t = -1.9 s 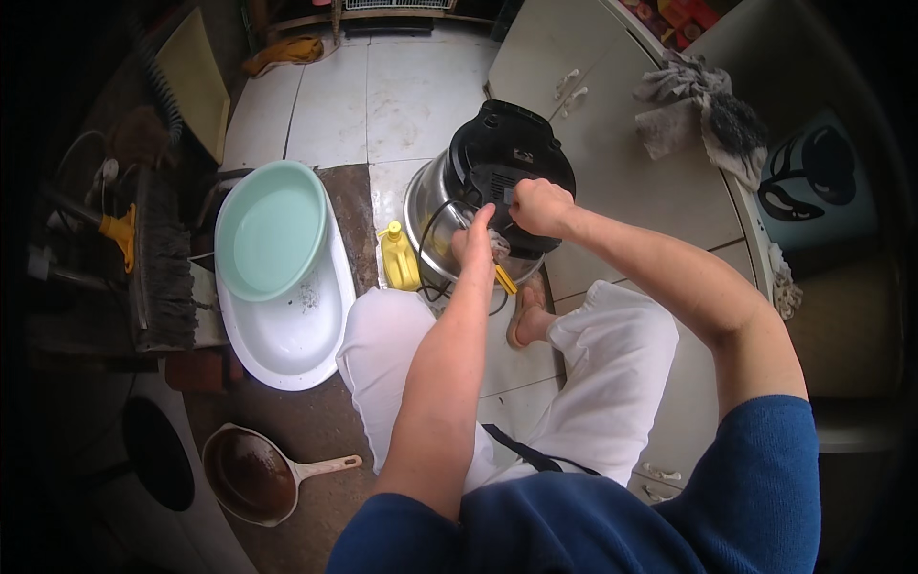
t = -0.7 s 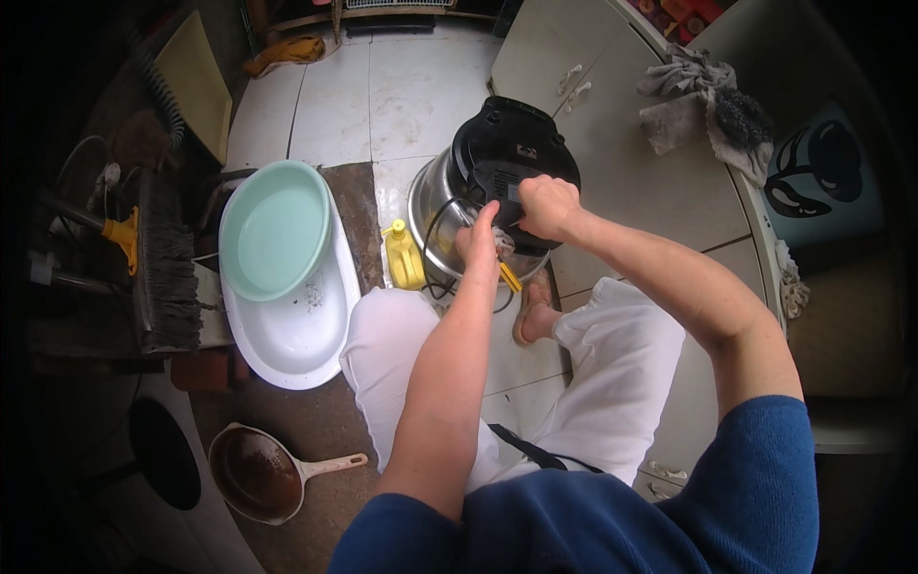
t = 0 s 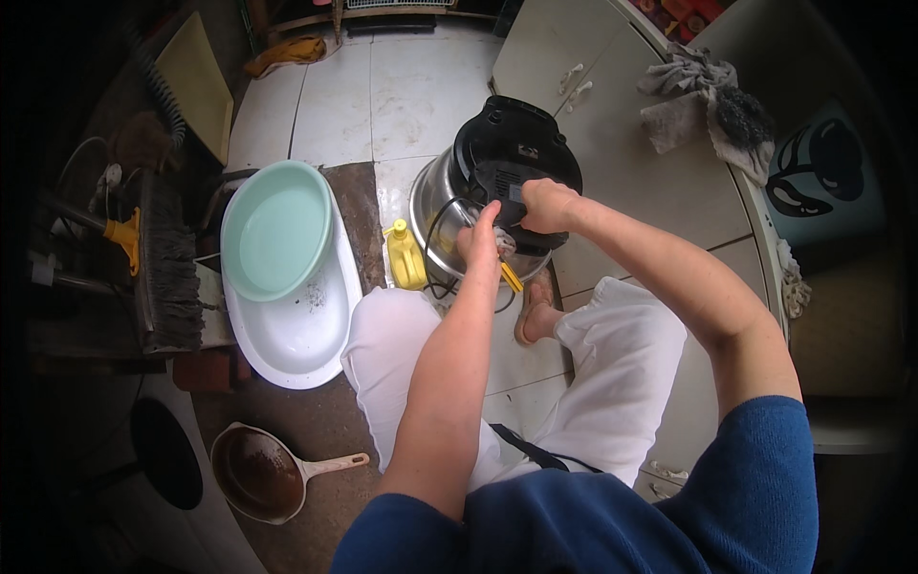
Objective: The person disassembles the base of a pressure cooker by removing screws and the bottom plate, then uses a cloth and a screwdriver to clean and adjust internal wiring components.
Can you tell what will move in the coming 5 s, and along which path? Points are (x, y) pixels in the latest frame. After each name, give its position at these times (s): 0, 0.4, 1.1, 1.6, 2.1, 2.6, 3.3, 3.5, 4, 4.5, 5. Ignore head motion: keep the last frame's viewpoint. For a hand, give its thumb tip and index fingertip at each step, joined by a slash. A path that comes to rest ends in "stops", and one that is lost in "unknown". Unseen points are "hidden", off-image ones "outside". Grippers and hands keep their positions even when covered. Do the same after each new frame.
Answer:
small black-handled screwdriver: (519, 222) (522, 222) (522, 221) (518, 222) (519, 224) (525, 222) (528, 212) (536, 223) (530, 222) (531, 237) (543, 226)
right hand: (533, 218)/(531, 210) (534, 222)/(535, 215) (529, 221)/(532, 211) (534, 216)/(531, 209) (530, 226)/(534, 215) (543, 218)/(534, 212) (530, 219)/(533, 217) (544, 227)/(540, 222) (537, 227)/(533, 218) (538, 243)/(535, 234) (553, 232)/(551, 225)

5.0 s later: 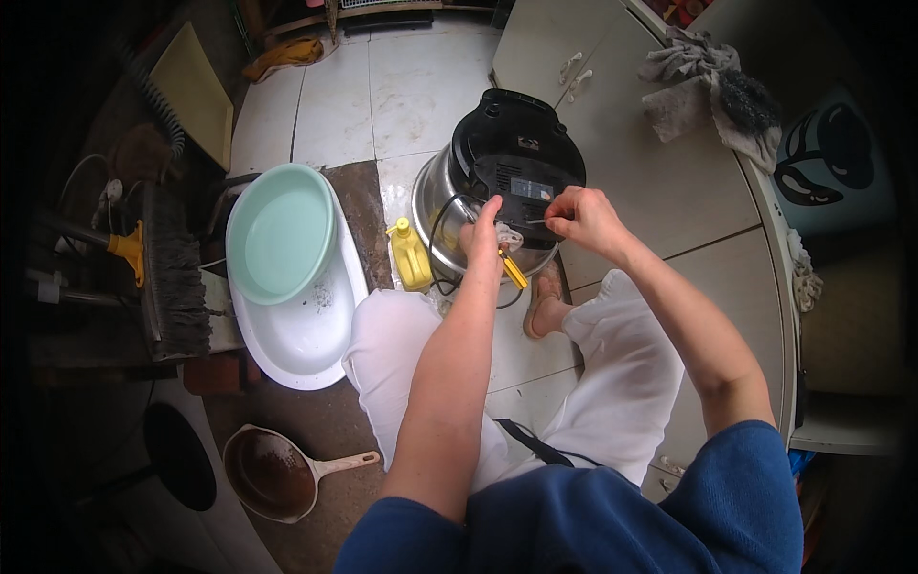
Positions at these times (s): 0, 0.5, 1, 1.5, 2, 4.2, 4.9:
small black-handled screwdriver: (545, 220) (533, 217) (530, 226) (538, 235) (535, 220) (528, 212) (527, 212)
right hand: (555, 225)/(553, 218) (543, 217)/(538, 211) (536, 227)/(531, 221) (544, 234)/(542, 230) (543, 220)/(539, 215) (543, 202)/(537, 198) (538, 206)/(536, 199)

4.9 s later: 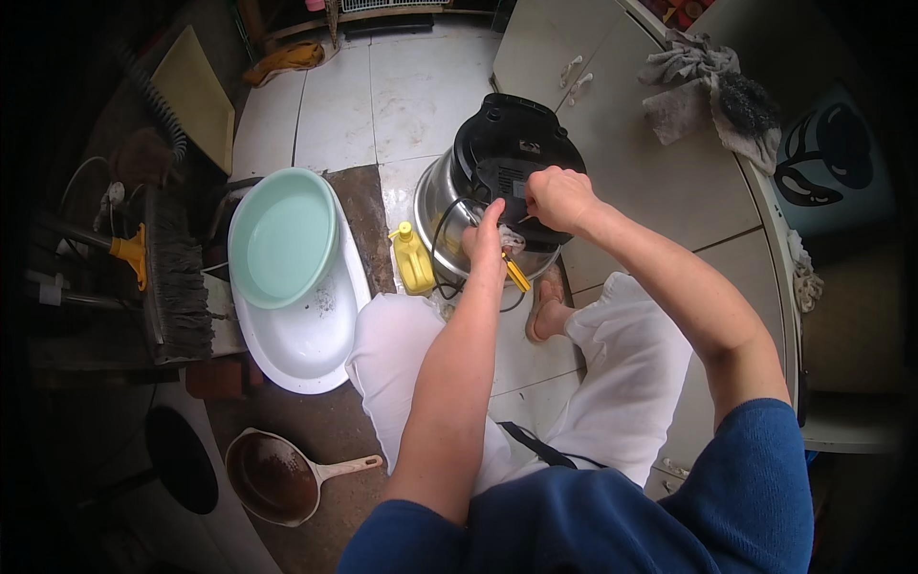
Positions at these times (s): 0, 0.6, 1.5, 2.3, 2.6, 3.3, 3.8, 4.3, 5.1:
small black-handled screwdriver: (528, 217) (527, 212) (510, 219) (626, 193) (801, 215) (785, 206) (785, 201) (664, 165) (541, 194)
yellow-handled tools bunched with a gray cloth: (512, 260) (513, 261) (513, 263) (490, 266) (495, 257) (490, 260) (490, 261) (496, 263) (493, 268)
left hand: (498, 199)/(500, 211) (498, 200)/(499, 212) (501, 201)/(501, 215) (484, 207)/(488, 218) (488, 199)/(488, 211) (479, 201)/(483, 211) (478, 201)/(486, 214) (491, 208)/(490, 216) (486, 217)/(488, 223)
right hand: (539, 210)/(537, 204) (530, 223)/(525, 214) (524, 228)/(518, 217) (625, 200)/(626, 193) (793, 222)/(797, 214) (778, 210)/(777, 205) (781, 208)/(780, 196) (675, 183)/(664, 174) (543, 203)/(538, 197)

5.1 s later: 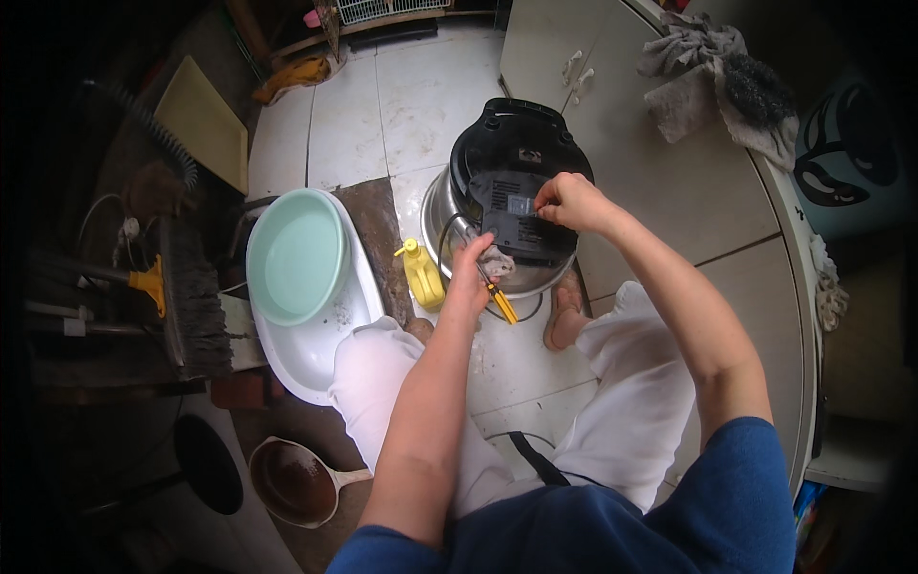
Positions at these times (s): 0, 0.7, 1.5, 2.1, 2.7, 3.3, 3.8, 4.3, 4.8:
small black-handled screwdriver: (541, 205) (519, 217) (500, 187) (493, 184) (489, 188) (491, 190) (480, 194) (490, 184) (488, 191)
yellow-handled tools bunched with a gray cloth: (496, 284) (488, 288) (499, 294) (506, 293) (509, 289) (515, 288) stops
left hand: (486, 233)/(490, 238) (486, 237)/(490, 236) (503, 246)/(496, 239) (508, 246)/(499, 238) (514, 239)/(506, 238) (516, 233)/(511, 236) (518, 232)/(514, 230) (517, 233)/(511, 226) (517, 232)/(508, 224)
right hand: (544, 215)/(539, 208) (526, 219)/(521, 210) (507, 185)/(510, 182) (499, 184)/(501, 180) (494, 183)/(494, 180) (495, 185)/(507, 187) (498, 188)/(505, 185) (485, 172)/(497, 181) (495, 181)/(502, 183)

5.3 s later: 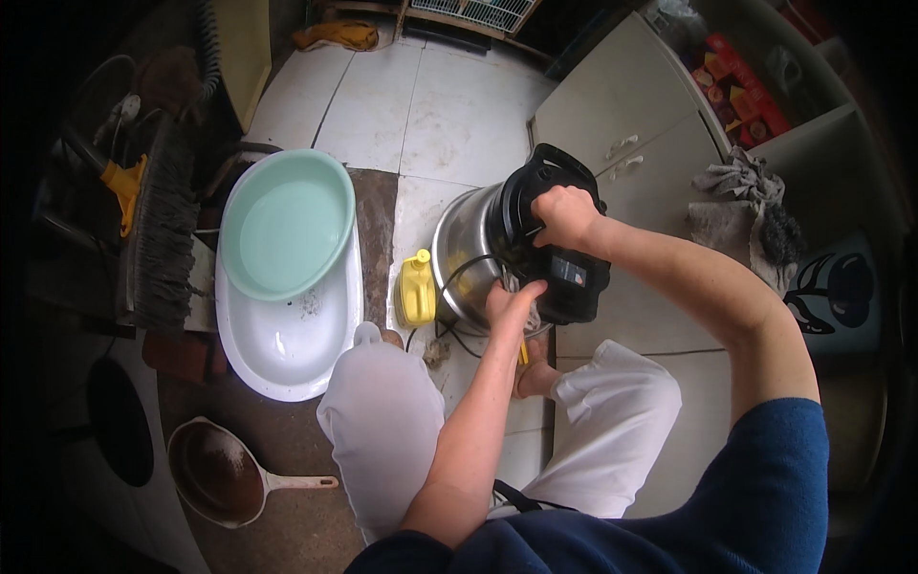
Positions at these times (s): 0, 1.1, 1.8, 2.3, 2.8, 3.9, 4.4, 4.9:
small black-handled screwdriver: (536, 232) (534, 233) (528, 235) (540, 230) (539, 232) (544, 230) (537, 232) (547, 205)

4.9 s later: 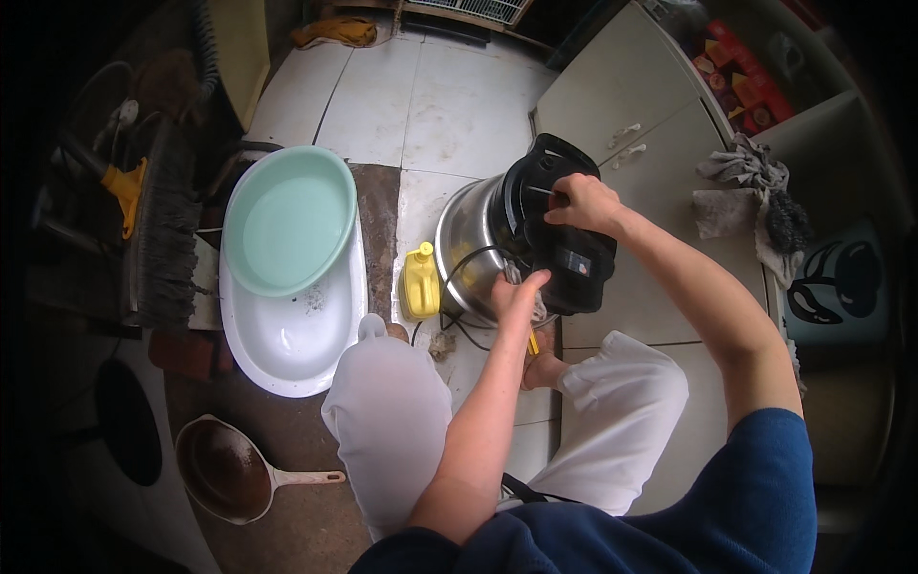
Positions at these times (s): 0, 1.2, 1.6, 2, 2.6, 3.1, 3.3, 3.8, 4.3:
small black-handled screwdriver: (549, 194) (550, 221) (547, 220) (545, 219) (546, 222) (543, 223) (545, 222) (550, 203) (526, 203)
right hand: (551, 221)/(559, 208) (557, 224)/(558, 215) (556, 225)/(553, 213) (550, 209)/(559, 209) (553, 217)/(557, 212) (554, 220)/(556, 214) (554, 221)/(560, 216) (550, 224)/(552, 214) (523, 215)/(524, 210)

